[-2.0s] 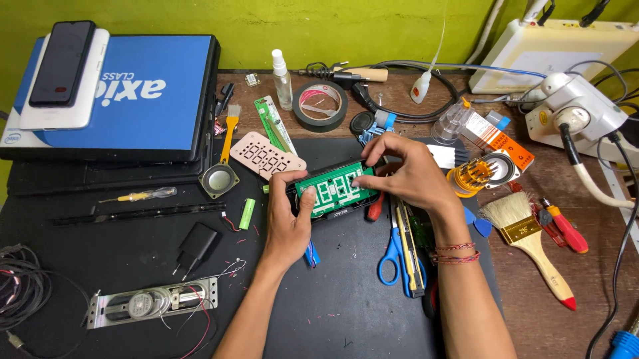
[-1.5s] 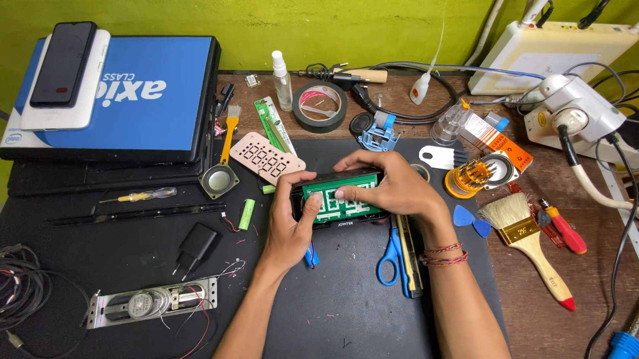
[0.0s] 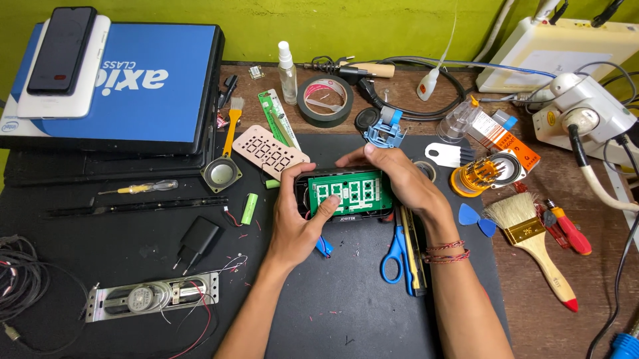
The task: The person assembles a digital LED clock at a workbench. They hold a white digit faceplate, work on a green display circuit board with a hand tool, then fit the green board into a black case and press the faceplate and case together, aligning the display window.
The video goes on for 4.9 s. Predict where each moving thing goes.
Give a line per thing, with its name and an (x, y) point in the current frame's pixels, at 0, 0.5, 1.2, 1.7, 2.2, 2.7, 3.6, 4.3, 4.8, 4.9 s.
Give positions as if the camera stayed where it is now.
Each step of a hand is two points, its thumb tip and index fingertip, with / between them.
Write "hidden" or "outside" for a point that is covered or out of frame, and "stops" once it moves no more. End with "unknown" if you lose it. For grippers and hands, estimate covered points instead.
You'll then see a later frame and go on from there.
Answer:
green display circuit board: (345, 194) (348, 196) (347, 197) (347, 197) (348, 198) (349, 198) (350, 190) (345, 184) (331, 187) (331, 187)
black clock case: (343, 195) (346, 197) (345, 199) (344, 199) (345, 199) (346, 199) (348, 192) (340, 185) (325, 186) (325, 186)
blue cylindrical battery: (323, 244) (323, 244) (321, 242) (320, 241) (318, 240) (319, 239) (321, 226) (325, 216) (318, 218) (318, 218)
left hand: (337, 198)/(314, 166) (324, 189)/(316, 169) (321, 189)/(318, 172) (317, 187)/(318, 176) (314, 193)/(318, 172) (321, 195)/(317, 174) (324, 199)/(313, 158) (328, 190)/(299, 152) (322, 190)/(288, 152) (320, 190)/(288, 151)
right hand: (370, 143)/(343, 164) (350, 185)/(340, 170) (353, 188)/(339, 174) (354, 191)/(339, 176) (357, 189)/(339, 173) (342, 190)/(340, 177) (341, 188)/(338, 164) (336, 178)/(337, 157) (328, 188)/(328, 160) (328, 187)/(330, 158)

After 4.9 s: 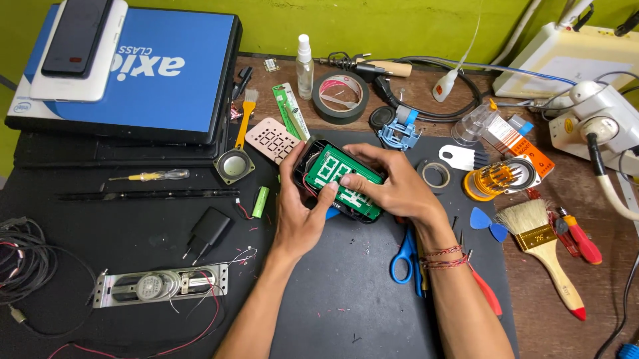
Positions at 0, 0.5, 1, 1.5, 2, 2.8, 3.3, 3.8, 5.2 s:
green display circuit board: (344, 182) (346, 179) (341, 178) (341, 187) (343, 183) (349, 165) (333, 156) (331, 153) (324, 166)
black clock case: (338, 181) (340, 178) (336, 172) (338, 179) (339, 176) (345, 160) (328, 151) (326, 148) (322, 163)
blue cylindrical battery: (330, 212) (332, 211) (304, 196) (298, 195) (302, 196) (309, 190) (302, 188) (303, 188) (308, 212)
left hand: (334, 185)/(303, 143) (334, 182)/(305, 141) (325, 173)/(294, 136) (328, 174)/(304, 138) (336, 192)/(304, 135) (345, 196)/(319, 139) (335, 185)/(303, 139) (330, 197)/(304, 137) (309, 173)/(297, 152)
right hand: (342, 182)/(344, 152) (343, 177)/(345, 153) (333, 163)/(335, 145) (329, 163)/(335, 152) (332, 160)/(335, 147) (346, 181)/(348, 132) (347, 193)/(340, 146) (356, 187)/(344, 141) (356, 179)/(349, 137)

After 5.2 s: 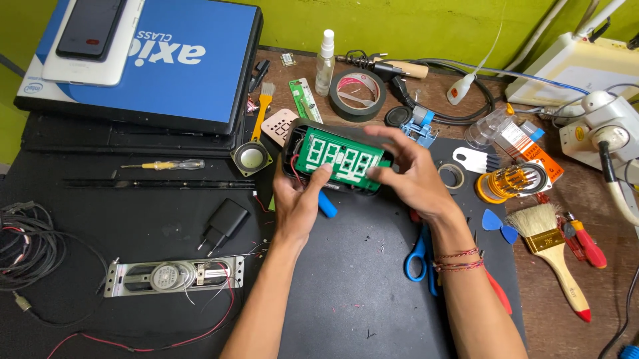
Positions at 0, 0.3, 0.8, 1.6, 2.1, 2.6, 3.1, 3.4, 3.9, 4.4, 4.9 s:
green display circuit board: (339, 160) (351, 163) (368, 157) (370, 164) (371, 163) (372, 161) (382, 160) (382, 160) (380, 160) (385, 160) (389, 158)
black clock case: (337, 157) (350, 161) (363, 162) (367, 167) (369, 166) (371, 165) (380, 164) (380, 163) (378, 163) (383, 163) (387, 161)
blue cylindrical battery: (326, 204) (331, 210) (352, 229) (369, 224) stops
left hand: (325, 166)/(312, 144) (333, 171)/(320, 150) (355, 180)/(331, 157) (351, 176)/(337, 157) (355, 179)/(340, 157) (356, 187)/(342, 153) (358, 202)/(351, 152) (354, 203)/(353, 149) (353, 192)/(351, 150) (359, 202)/(355, 151) (363, 197)/(358, 151)
right hand: (371, 174)/(366, 132) (387, 157)/(387, 118) (378, 145)/(385, 113) (389, 137)/(383, 114) (383, 145)/(401, 107) (381, 149)/(399, 115) (394, 142)/(405, 114) (392, 142)/(405, 113) (387, 144)/(405, 114) (392, 142)/(409, 115) (396, 143)/(413, 112)

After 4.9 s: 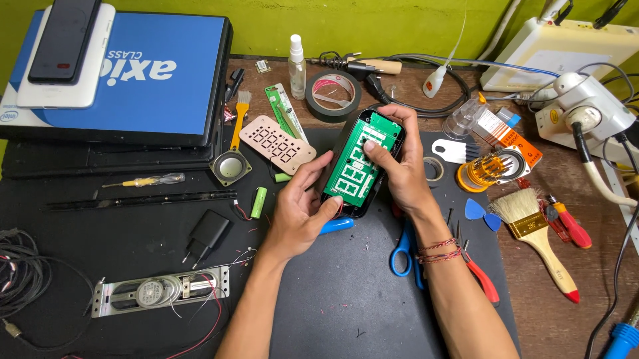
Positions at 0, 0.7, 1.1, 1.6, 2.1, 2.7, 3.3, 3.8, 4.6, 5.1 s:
green display circuit board: (361, 160) (365, 158) (370, 157) (368, 160) (370, 160) (371, 158) (375, 158) (379, 158) (370, 159) (369, 161)
black clock case: (360, 163) (364, 161) (368, 160) (367, 163) (368, 162) (369, 160) (372, 160) (375, 159) (369, 162) (369, 165)
left hand: (340, 200)/(332, 155) (343, 197)/(333, 157) (348, 200)/(337, 159) (345, 198)/(334, 161) (344, 203)/(336, 162) (345, 198)/(336, 161) (349, 197)/(337, 164) (353, 198)/(340, 167) (344, 195)/(332, 169) (346, 198)/(331, 172)
right hand: (366, 144)/(380, 113) (368, 140)/(386, 112) (373, 138)/(388, 114) (369, 143)/(388, 115) (375, 142)/(391, 115) (366, 140)/(390, 115) (375, 137)/(395, 114) (377, 135)/(398, 115) (378, 131)/(388, 116) (377, 134)/(382, 116)

